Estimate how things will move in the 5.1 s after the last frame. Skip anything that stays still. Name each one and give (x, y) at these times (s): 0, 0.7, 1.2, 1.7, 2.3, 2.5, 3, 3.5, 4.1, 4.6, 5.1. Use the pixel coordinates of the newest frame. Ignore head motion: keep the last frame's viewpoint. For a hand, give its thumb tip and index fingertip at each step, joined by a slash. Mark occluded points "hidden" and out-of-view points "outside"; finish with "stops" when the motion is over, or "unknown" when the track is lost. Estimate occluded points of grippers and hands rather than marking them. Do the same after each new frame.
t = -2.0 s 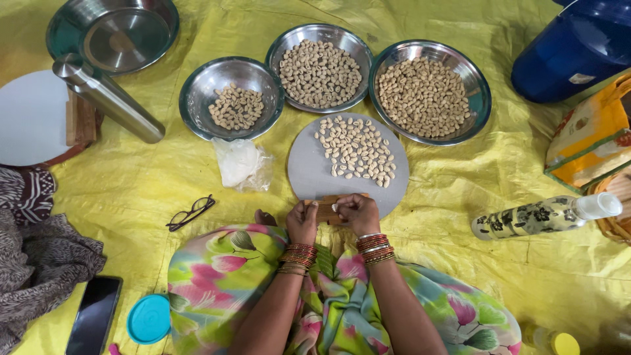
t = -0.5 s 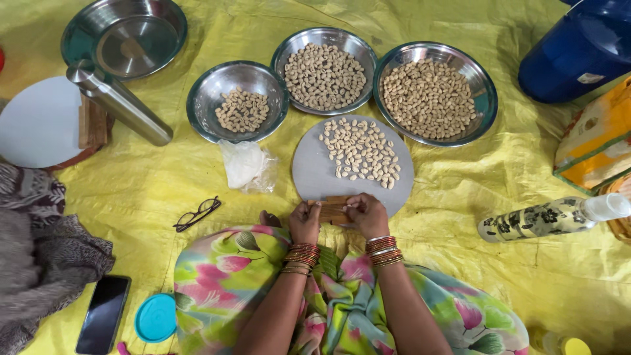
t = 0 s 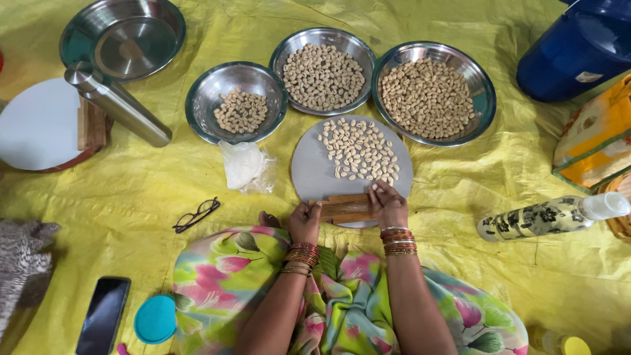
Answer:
left hand: (318, 204)/(312, 218) (319, 203)/(314, 216) (316, 200)/(313, 199) stops
right hand: (383, 190)/(377, 182) (376, 200)/(374, 197) (370, 202)/(375, 204) (361, 204)/(369, 208) (359, 205)/(364, 207) (341, 210)/(346, 211) (339, 209)/(345, 211) (351, 209)/(356, 211) (343, 213)/(347, 215) (346, 211)/(349, 212) (351, 208)/(355, 210)

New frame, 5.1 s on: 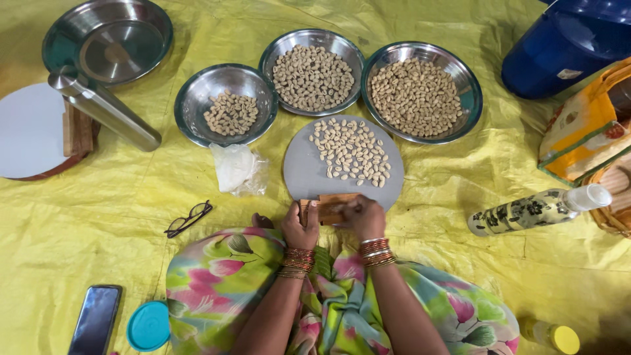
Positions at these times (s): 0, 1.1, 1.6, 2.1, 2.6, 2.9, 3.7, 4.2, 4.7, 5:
right hand: (345, 208)/(349, 210) (336, 213)/(342, 215) (359, 210)/(356, 204) (360, 213)/(355, 206) (351, 217)/(346, 207) (345, 221)/(342, 209) (356, 217)/(353, 208) (349, 220)/(342, 211) (340, 221)/(333, 210) (357, 218)/(350, 206)

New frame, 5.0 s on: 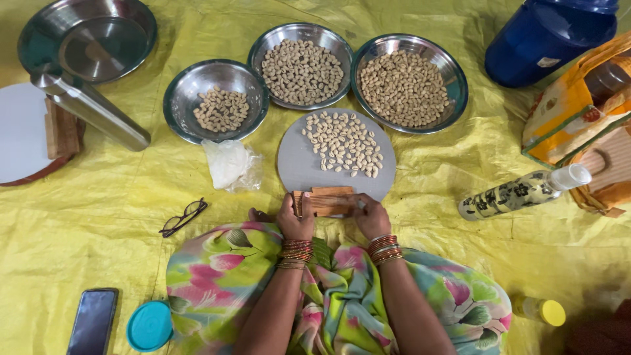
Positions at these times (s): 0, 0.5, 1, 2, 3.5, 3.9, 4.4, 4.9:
right hand: (354, 208)/(347, 197) (353, 207)/(347, 199) (352, 208)/(348, 199) (342, 216)/(336, 202) (331, 221)/(324, 203) (348, 212)/(345, 201) (354, 211)/(350, 199) (354, 210)/(349, 197)

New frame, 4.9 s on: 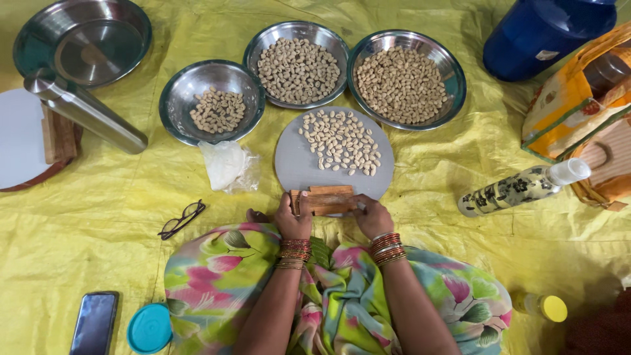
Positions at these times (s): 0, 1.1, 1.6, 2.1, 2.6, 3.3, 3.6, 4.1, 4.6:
ridged wooden board: (322, 200) (380, 180) (392, 178) (390, 181) (386, 182) (371, 184) (369, 183) (350, 190) (333, 197)
left hand: (304, 193)/(300, 197) (325, 203)/(319, 197) (317, 197)/(313, 197) (318, 198)/(313, 197) (319, 198)/(315, 200) (339, 208)/(333, 212) (340, 211)/(332, 215) (334, 208)/(331, 198) (316, 195)/(313, 199)
right hand: (355, 209)/(350, 197) (391, 184)/(393, 179) (403, 183)/(407, 176) (398, 182)/(402, 176) (395, 186)/(398, 178) (395, 181)/(394, 182) (386, 183)/(390, 177) (356, 206)/(361, 184) (373, 193)/(367, 189)

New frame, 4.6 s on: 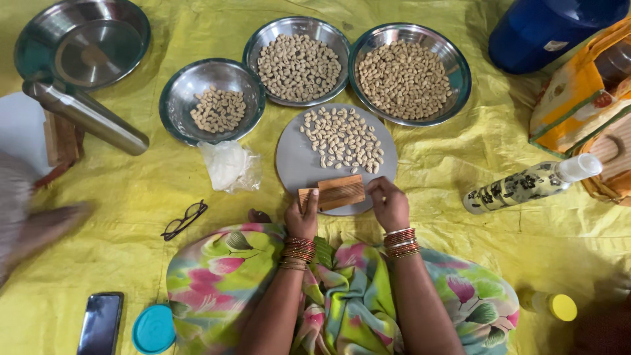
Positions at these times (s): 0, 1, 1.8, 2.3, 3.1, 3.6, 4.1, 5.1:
left hand: (316, 192)/(313, 196) (315, 192)/(313, 199) (315, 194)/(315, 197) (318, 193)/(316, 198) (313, 201)/(312, 186) (317, 194)/(329, 186) (325, 197)/(338, 206) (332, 201)/(331, 208)
right hand: (374, 190)/(368, 186) (354, 194)/(349, 188) (349, 197)/(341, 193) (362, 188)/(367, 189) (357, 191)/(351, 181) (331, 208)/(326, 195) (341, 206)/(334, 199) (367, 182)/(360, 177)

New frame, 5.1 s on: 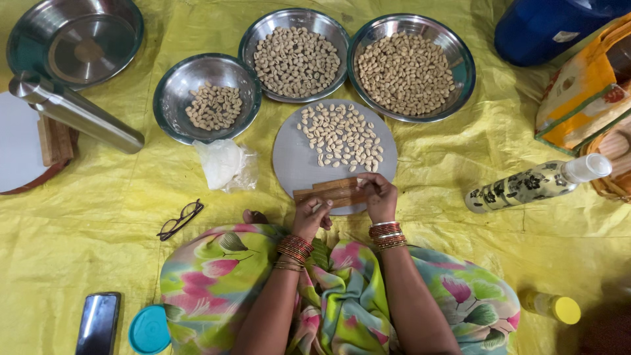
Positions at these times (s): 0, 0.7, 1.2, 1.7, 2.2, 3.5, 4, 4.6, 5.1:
small dough piece: hidden hidden (357, 185) (356, 185) hidden (361, 184) (359, 186) (346, 196) (341, 197)
left hand: (330, 201)/(329, 208) (316, 200)/(315, 192) (317, 201)/(315, 191) (314, 201)/(312, 191) (297, 198)/(292, 195) (311, 194)/(303, 209) stops
right hand: (367, 182)/(359, 177) (365, 182)/(359, 179) (361, 185)/(356, 181) (361, 185)/(356, 180) (367, 182)/(363, 176) (369, 182)/(363, 182) (361, 186)/(362, 181) (348, 196)/(344, 191) (342, 198)/(342, 192)

